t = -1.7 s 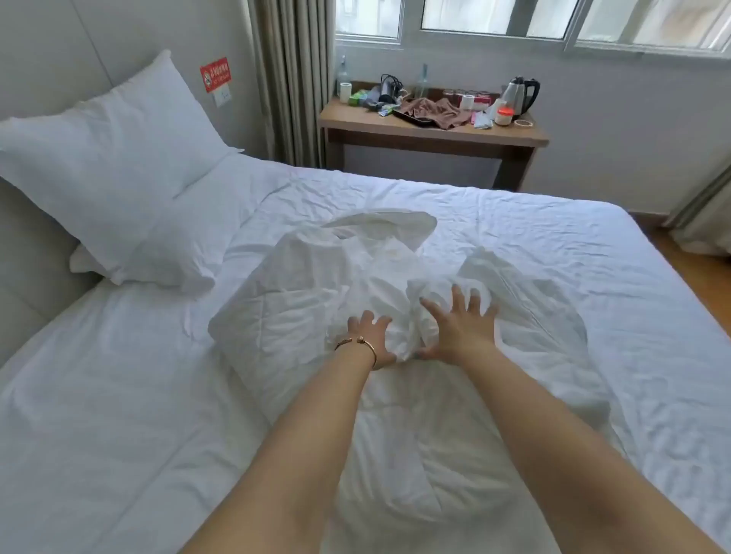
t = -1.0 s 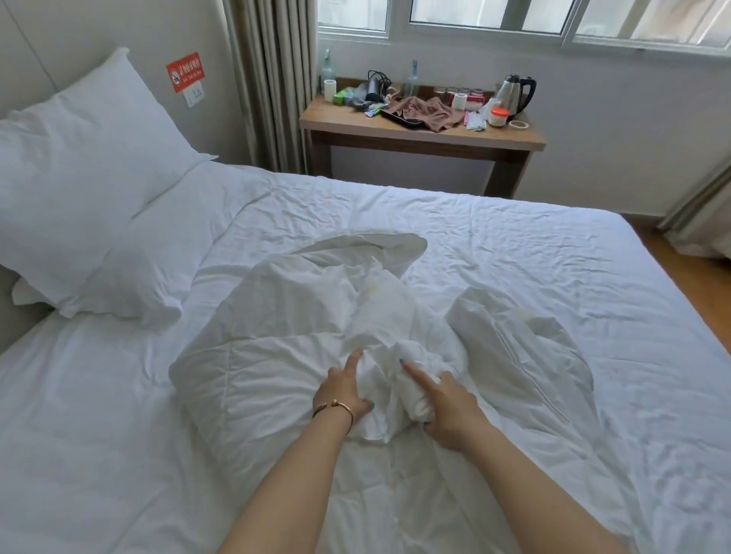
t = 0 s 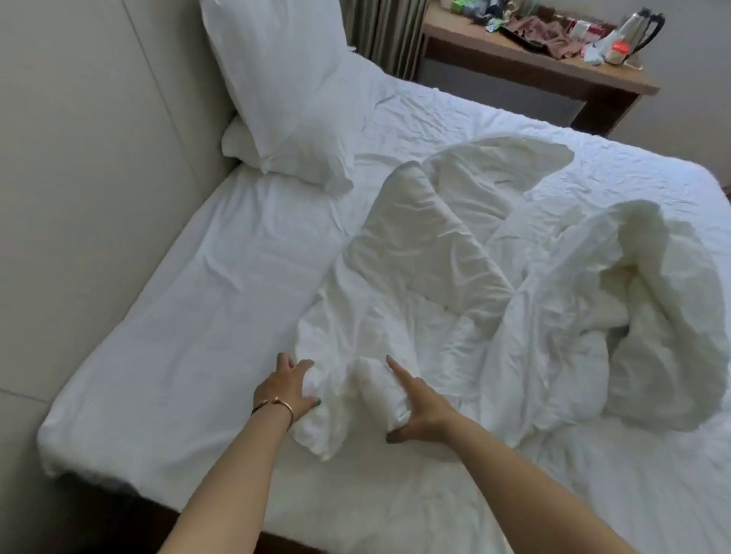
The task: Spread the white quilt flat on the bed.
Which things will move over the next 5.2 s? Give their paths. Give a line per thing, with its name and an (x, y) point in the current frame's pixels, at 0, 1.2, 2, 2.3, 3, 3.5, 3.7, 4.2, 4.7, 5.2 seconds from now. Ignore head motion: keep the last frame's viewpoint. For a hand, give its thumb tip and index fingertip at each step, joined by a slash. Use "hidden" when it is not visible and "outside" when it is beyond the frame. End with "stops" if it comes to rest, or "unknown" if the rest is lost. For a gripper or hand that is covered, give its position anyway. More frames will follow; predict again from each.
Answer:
white quilt: (503, 291) (444, 289) (366, 349) (254, 361) (272, 337) (383, 299) (413, 309) (482, 303) (546, 286) (581, 289)
left hand: (319, 399)/(311, 360) (312, 374)/(280, 348) (229, 410)/(197, 377) (71, 466)/(11, 450) (165, 401)/(99, 377) (282, 434)/(265, 410) (373, 444)/(362, 409) (503, 401)/(495, 368) (613, 344)/(603, 305) (555, 301)/(597, 265)
right hand: (386, 444)/(387, 360) (350, 337)/(324, 308) (308, 338)/(299, 310) (146, 334)/(150, 307) (183, 350)/(177, 321) (316, 384)/(325, 363) (396, 399)/(399, 362) (542, 378)/(558, 347) (643, 345)/(675, 315) (672, 339)/(693, 297)

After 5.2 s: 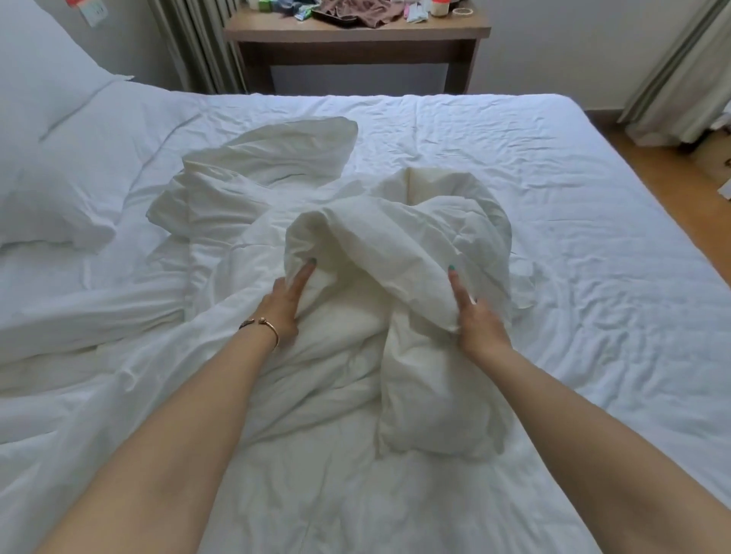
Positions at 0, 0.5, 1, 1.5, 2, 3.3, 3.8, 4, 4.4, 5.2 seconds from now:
white quilt: (308, 297) (298, 397) outside outside (431, 531) (596, 441) (722, 470) (656, 466) (651, 458) outside
left hand: (290, 321)/(317, 261) outside/(420, 546) outside outside outside outside outside outside outside outside
right hand: (456, 325)/(453, 266) (537, 553)/(519, 468) outside outside outside outside outside outside outside outside

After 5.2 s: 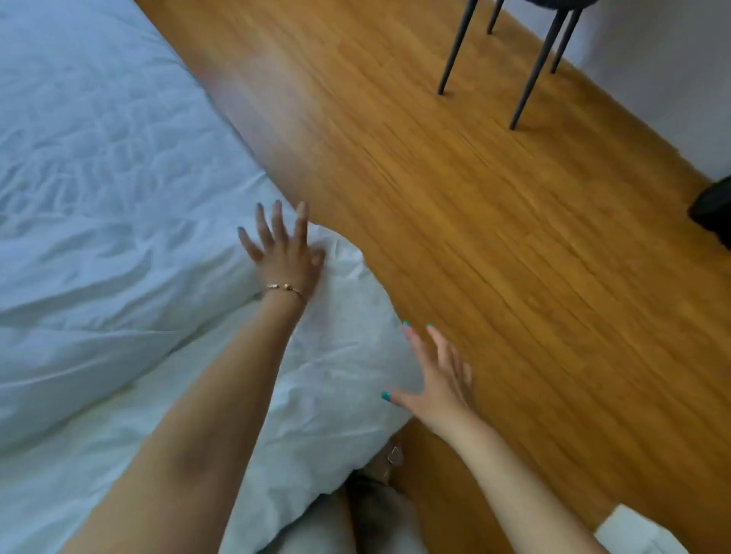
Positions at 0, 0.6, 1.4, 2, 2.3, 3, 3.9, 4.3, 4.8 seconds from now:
white quilt: (126, 377) (77, 364) outside outside outside outside outside outside outside
left hand: (319, 256)/(300, 211) (321, 270)/(277, 243) (229, 196)/(245, 216) (52, 184)/outside (46, 253)/outside outside outside/(88, 36) outside outside
right hand: (385, 393)/(408, 325) (373, 338)/(361, 301) (222, 132)/(212, 140) (64, 114)/(66, 131) (39, 130)/(53, 142) outside outside/(50, 6) outside outside

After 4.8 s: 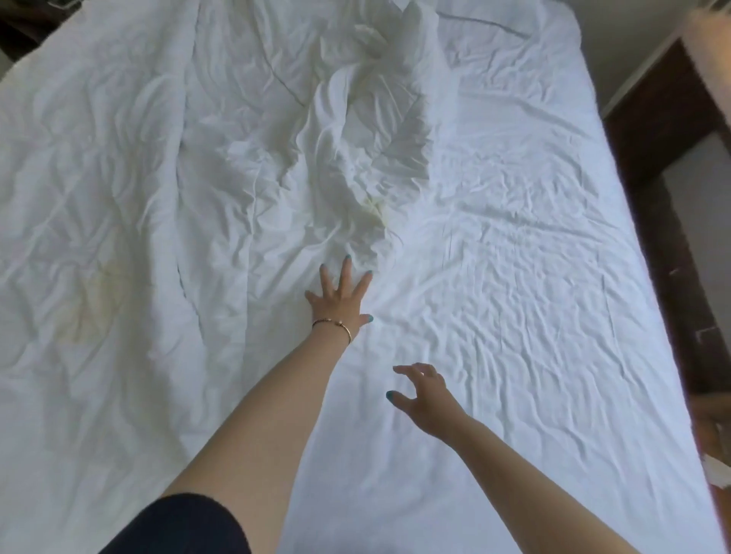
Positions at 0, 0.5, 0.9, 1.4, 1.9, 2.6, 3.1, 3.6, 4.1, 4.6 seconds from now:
white quilt: (194, 206) (180, 176) (166, 172) (166, 125) (174, 122) (145, 108) (238, 179) (295, 216) (316, 275) (311, 314)
left hand: (367, 312)/(368, 270) (149, 274)/(150, 241) (324, 205)/(327, 165) (148, 160)/(139, 157) (233, 156)/(219, 144) (239, 222)/(231, 193) (382, 329)/(379, 296) (459, 401)/(441, 335) (503, 463)/(506, 404) outside/(480, 530)
right hand: (390, 392)/(395, 364) (289, 290)/(304, 259) (276, 278)/(283, 249) (247, 227)/(250, 192) (243, 205)/(276, 187) (264, 195)/(294, 170) (445, 327)/(491, 293) (459, 297)/(518, 272) (543, 385)/(599, 344) outside/(600, 514)

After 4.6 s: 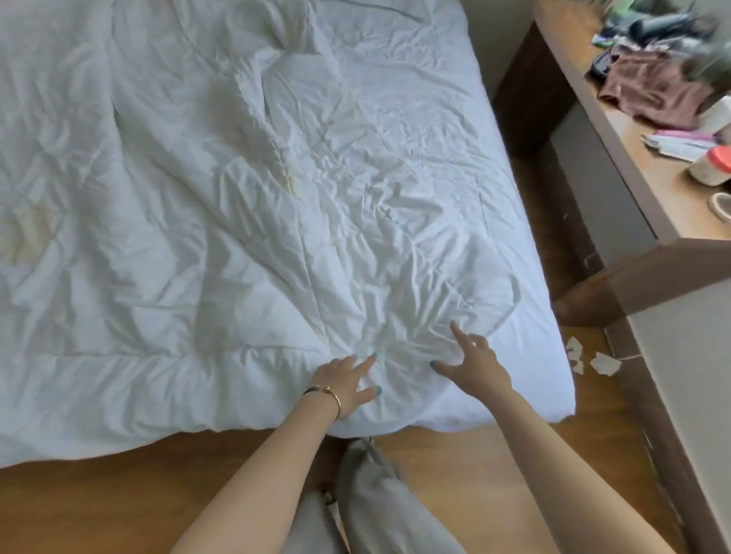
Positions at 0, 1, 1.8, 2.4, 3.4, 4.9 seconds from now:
white quilt: (217, 183) (342, 217) (416, 233) (406, 228) (528, 219) (270, 231)
left hand: (377, 388)/(374, 353) (468, 343)/(435, 311) (534, 395)/(512, 345) (512, 393)/(483, 356) (657, 391)/(663, 394) (215, 439)/(200, 405)
right hand: (431, 362)/(453, 323) (482, 295)/(502, 256) (589, 372)/(607, 342) (552, 379)/(538, 349) (695, 394)/(678, 390) (264, 459)/(251, 391)

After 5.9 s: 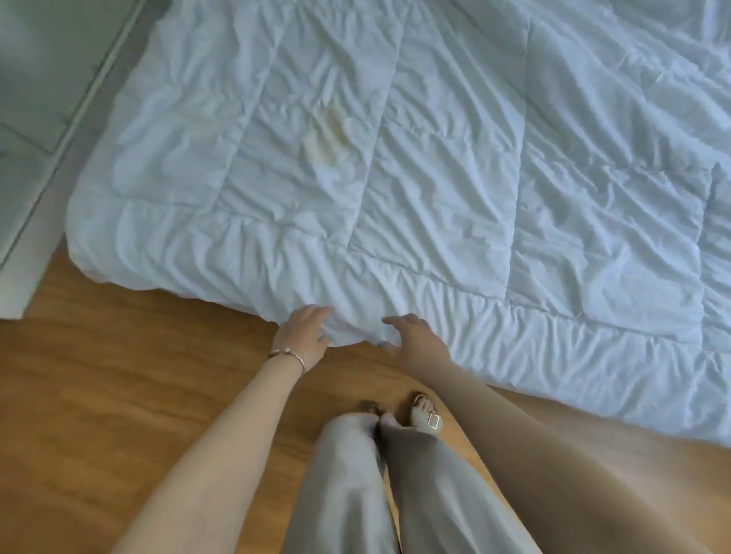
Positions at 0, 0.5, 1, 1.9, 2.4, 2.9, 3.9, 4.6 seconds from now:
white quilt: (457, 137) (315, 148) (249, 136) (207, 147) (296, 148) (461, 180) (600, 207) outside
left hand: (328, 334)/(332, 304) (226, 258)/(234, 254) (134, 277)/(144, 235) (140, 286)/(150, 285) (249, 297)/(254, 261) (420, 373)/(440, 329) (634, 423)/(652, 375) outside
right hand: (380, 340)/(384, 318) (301, 275)/(291, 257) (162, 277)/(178, 238) (171, 280)/(176, 274) (309, 340)/(316, 309) (461, 396)/(479, 362) (706, 418)/(690, 368) outside

